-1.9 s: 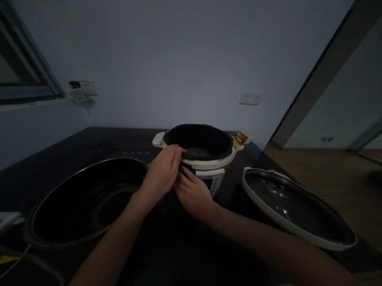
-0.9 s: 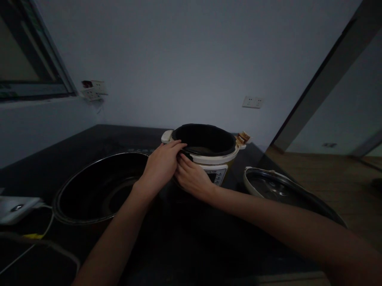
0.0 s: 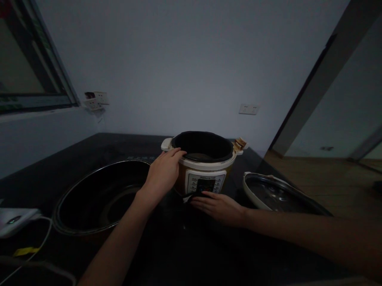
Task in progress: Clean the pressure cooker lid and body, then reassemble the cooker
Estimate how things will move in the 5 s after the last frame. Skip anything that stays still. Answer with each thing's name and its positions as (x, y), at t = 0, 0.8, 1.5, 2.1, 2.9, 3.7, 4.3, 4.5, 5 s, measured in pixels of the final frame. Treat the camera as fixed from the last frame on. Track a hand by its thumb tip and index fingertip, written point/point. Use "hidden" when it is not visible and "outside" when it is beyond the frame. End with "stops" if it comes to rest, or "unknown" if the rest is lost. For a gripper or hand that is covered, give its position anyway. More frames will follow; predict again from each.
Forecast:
black cleaning cloth: (197, 195) (193, 172) (207, 188) (203, 169) (209, 202) (218, 173) (199, 195) (205, 194) (216, 190)
right hand: (208, 210)/(195, 205) (188, 192)/(179, 184) (212, 204)/(197, 205) (195, 184)/(182, 172) (219, 194)/(221, 191) (212, 177)/(222, 162) (207, 198)/(202, 192) (211, 197)/(208, 192) (209, 189)/(224, 178)

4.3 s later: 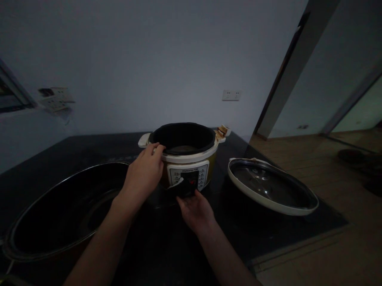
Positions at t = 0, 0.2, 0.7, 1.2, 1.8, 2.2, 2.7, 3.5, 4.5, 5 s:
black cleaning cloth: (186, 188) (192, 187) (200, 181) (204, 160) (207, 180) (213, 156) (201, 157) (174, 160) (152, 152) (151, 154)
left hand: (160, 158)/(165, 148) (160, 159)/(165, 148) (160, 159)/(164, 148) (159, 159)/(164, 148) (160, 160)/(164, 148) (161, 160)/(164, 148) (159, 159)/(164, 147) (153, 180)/(151, 160) (152, 152)/(147, 146) (151, 155)/(148, 151)
right hand: (194, 190)/(189, 185) (199, 189)/(194, 184) (193, 182)/(208, 168) (201, 168)/(204, 150) (211, 178)/(212, 172) (215, 158)/(219, 149) unknown

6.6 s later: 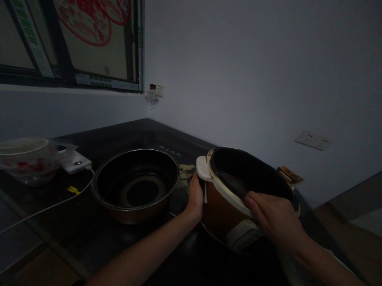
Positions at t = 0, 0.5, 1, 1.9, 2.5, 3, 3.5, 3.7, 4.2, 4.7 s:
pressure cooker body: (245, 199) (247, 201) (247, 200) (247, 200) (248, 200) (248, 196) (245, 200) (242, 200) (238, 196) (236, 193)
black cleaning cloth: (201, 184) (202, 186) (204, 187) (202, 184) (201, 183) (204, 167) (205, 164) (206, 163) (211, 154) (200, 178)
right hand: (247, 199)/(251, 212) (251, 201)/(255, 214) (256, 202)/(260, 215) (262, 205)/(263, 214) (266, 205)/(269, 218) (283, 213)/(273, 214) (274, 213)/(260, 204) (253, 208)/(248, 200) (239, 201)/(246, 198) (237, 202)/(248, 203)

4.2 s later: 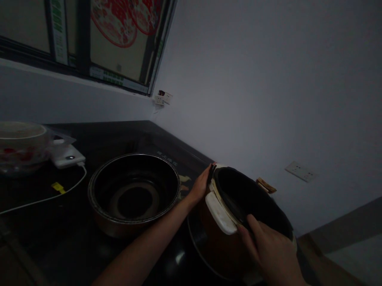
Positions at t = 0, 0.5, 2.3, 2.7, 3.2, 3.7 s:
black cleaning cloth: (212, 172) (197, 193) hidden (211, 168) (212, 165) (210, 169)
left hand: (209, 170)/(215, 165) (194, 189)/(199, 185) unknown

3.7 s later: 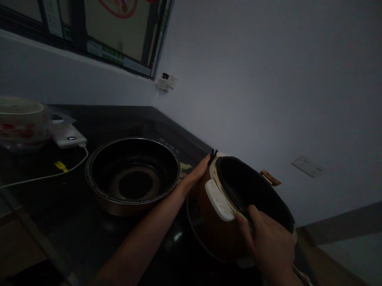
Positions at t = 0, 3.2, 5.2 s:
pressure cooker body: (241, 210) (244, 212) (235, 205)
black cleaning cloth: (213, 157) (192, 196) hidden
left hand: (212, 156)/(219, 153) (195, 201)/(194, 187) unknown

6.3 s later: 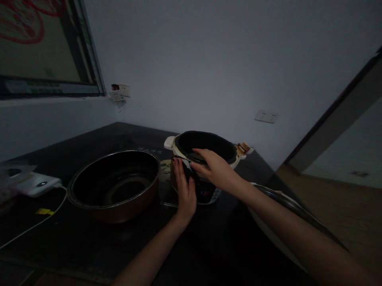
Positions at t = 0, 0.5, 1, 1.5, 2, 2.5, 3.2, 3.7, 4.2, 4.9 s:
black cleaning cloth: (186, 171) (220, 177) (238, 204) (234, 175) (235, 177) (225, 193) (233, 181) (233, 176) (223, 193) (224, 199)
left hand: (191, 176)/(180, 160) (210, 185)/(227, 165) (216, 167)/(217, 162) (221, 168)/(215, 164) (221, 171)/(214, 167) (219, 173)/(212, 167) (222, 173)/(211, 167) (225, 167)/(220, 168) (231, 169)/(221, 166) (212, 175)/(205, 170)
right hand: (193, 163)/(194, 151) (218, 188)/(226, 180) (245, 201)/(240, 196) (230, 182)/(237, 169) (236, 179)/(239, 171) (229, 190)/(234, 183) (239, 178)/(233, 171) (237, 175)/(240, 169) (232, 186)/(231, 181) (230, 195)/(233, 189)

